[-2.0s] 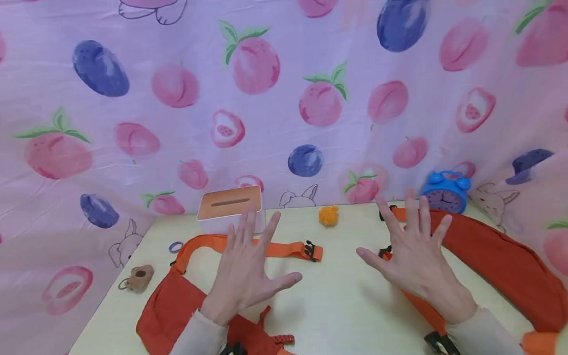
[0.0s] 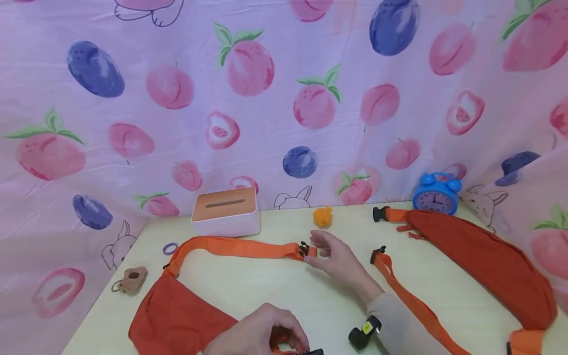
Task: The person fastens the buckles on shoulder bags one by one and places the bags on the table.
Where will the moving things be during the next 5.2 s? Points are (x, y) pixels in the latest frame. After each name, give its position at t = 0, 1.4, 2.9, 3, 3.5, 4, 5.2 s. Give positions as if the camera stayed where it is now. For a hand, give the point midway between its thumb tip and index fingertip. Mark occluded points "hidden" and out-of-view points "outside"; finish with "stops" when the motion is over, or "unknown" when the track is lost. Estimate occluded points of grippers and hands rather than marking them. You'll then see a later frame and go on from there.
rust-orange shoulder bag: (185, 321) (184, 321) (196, 306) (195, 306) (192, 305) stops
left hand: (304, 334) (304, 330) (291, 244) (291, 243) (289, 243) (287, 241) (284, 240)
right hand: (306, 239) (318, 216) (308, 223) (306, 225) (303, 230) (300, 238) (298, 236)

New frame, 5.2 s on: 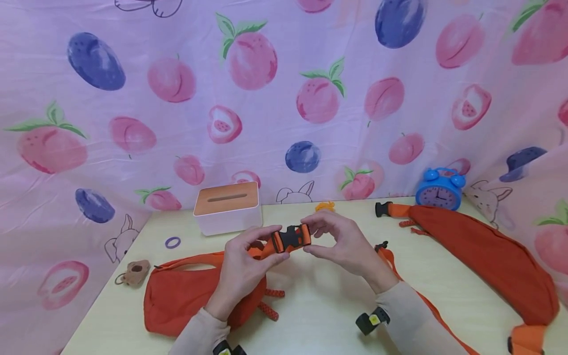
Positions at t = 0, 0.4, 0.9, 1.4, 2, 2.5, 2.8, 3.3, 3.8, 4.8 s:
rust-orange shoulder bag: (193, 298) (192, 298) (192, 300) (192, 300) (194, 299) (193, 299) (194, 301) (208, 311) stops
left hand: (286, 235) (286, 237) (286, 240) (288, 241) (287, 240) (290, 242) (292, 245) (291, 243) (291, 238) (321, 214)
right hand: (301, 231) (301, 234) (300, 237) (298, 239) (299, 237) (298, 237) (298, 239) (299, 234) (313, 216) (369, 181)

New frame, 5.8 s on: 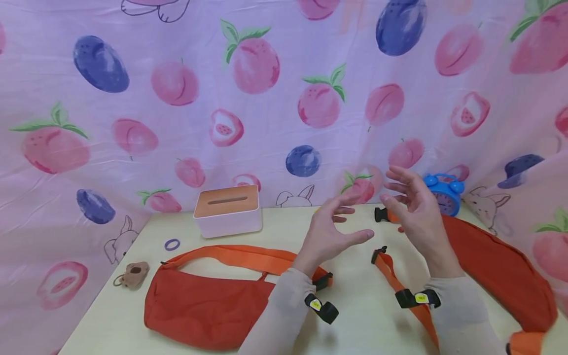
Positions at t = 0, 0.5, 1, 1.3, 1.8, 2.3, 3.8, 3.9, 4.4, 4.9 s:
rust-orange shoulder bag: (491, 260) (491, 260) (491, 260) (491, 260) (491, 260) (497, 257) (497, 264) (497, 264) (498, 271) (497, 274)
left hand: (359, 209) (362, 215) (366, 222) (369, 229) (377, 244) (376, 255) (361, 250) (361, 249) (355, 232) (357, 232)
right hand: (378, 181) (380, 180) (389, 168) (391, 180) (382, 198) (382, 213) (383, 210) (384, 209) (389, 209) (388, 215)

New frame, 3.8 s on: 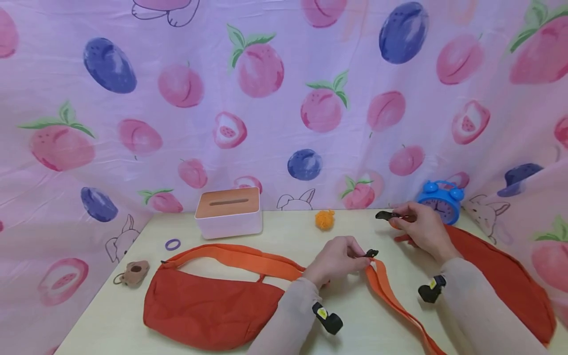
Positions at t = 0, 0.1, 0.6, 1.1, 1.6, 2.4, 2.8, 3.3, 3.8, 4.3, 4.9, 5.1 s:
rust-orange shoulder bag: (495, 268) (495, 268) (496, 275) (494, 278) (494, 279) (494, 282) (490, 281) (484, 282) stops
left hand: (361, 254) (360, 253) (355, 236) (357, 236) (355, 233) (354, 226) (353, 226) (357, 228) stops
right hand: (383, 215) (384, 213) (389, 214) (388, 220) (387, 217) (385, 219) (380, 221) (371, 226) (368, 226) stops

